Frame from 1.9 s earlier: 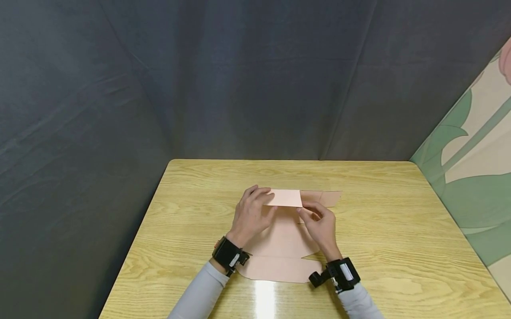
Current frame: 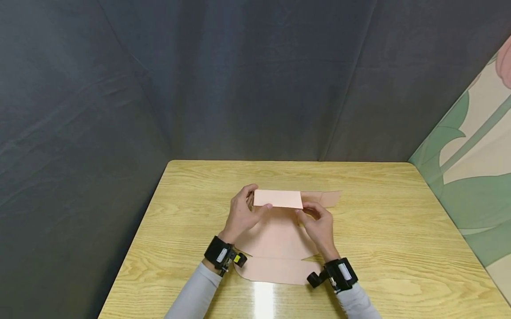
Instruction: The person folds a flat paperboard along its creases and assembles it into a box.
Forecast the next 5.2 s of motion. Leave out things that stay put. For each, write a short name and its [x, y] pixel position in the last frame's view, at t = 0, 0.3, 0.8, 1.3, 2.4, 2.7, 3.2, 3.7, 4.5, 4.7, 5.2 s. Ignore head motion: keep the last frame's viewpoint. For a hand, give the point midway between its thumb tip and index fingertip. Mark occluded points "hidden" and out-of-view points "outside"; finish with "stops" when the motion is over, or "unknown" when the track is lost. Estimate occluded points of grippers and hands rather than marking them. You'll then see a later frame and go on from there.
right hand: [304, 208] [305, 209] [317, 197] [319, 197] [321, 209] [321, 209] [317, 210] [310, 210] [309, 215] [307, 215] [304, 210]

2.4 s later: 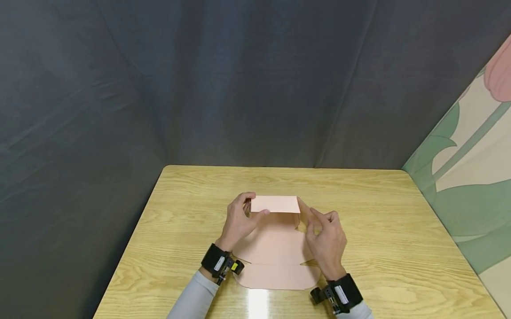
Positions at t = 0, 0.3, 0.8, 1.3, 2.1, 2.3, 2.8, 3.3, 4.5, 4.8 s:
right hand: [317, 215] [318, 215] [313, 216] [307, 216] [306, 221] [303, 222] [300, 216] [298, 213] [299, 207] [302, 206]

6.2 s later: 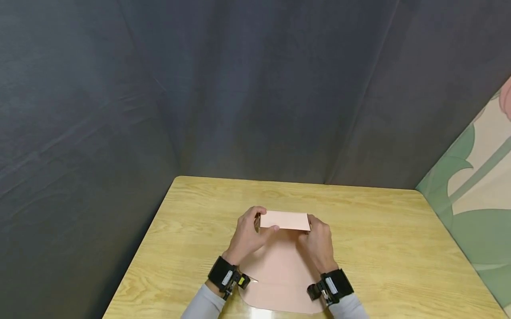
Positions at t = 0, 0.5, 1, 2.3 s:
pink paperboard box: [283, 258] [282, 257] [282, 257] [292, 240]
left hand: [278, 220] [281, 218] [291, 222] [280, 206]
right hand: [311, 226] [310, 226] [311, 227] [325, 222]

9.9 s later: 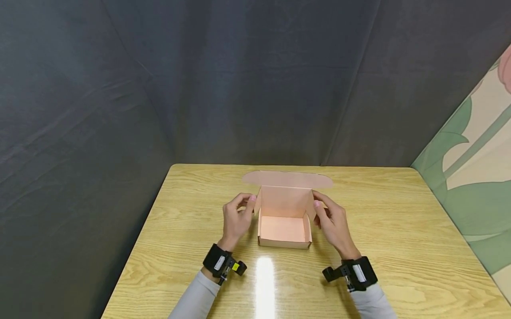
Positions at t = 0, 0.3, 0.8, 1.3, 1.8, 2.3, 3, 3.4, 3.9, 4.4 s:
left hand: [262, 197] [263, 197] [267, 196] [266, 199] [266, 202] [266, 205] [266, 210] [266, 211] stops
right hand: [318, 197] [318, 197] [316, 199] [316, 203] [316, 206] [313, 209] [312, 212] stops

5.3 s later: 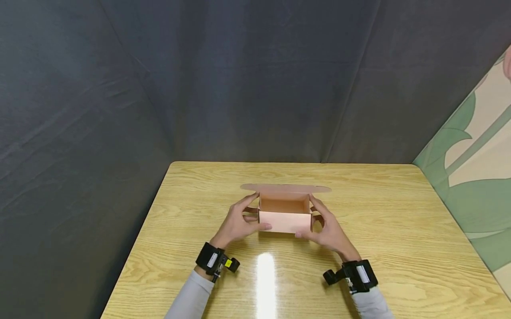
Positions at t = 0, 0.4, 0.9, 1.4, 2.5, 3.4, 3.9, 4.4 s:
right hand: [308, 213] [308, 214] [309, 212] [309, 212] [306, 212] [306, 213] [306, 213] [317, 207]

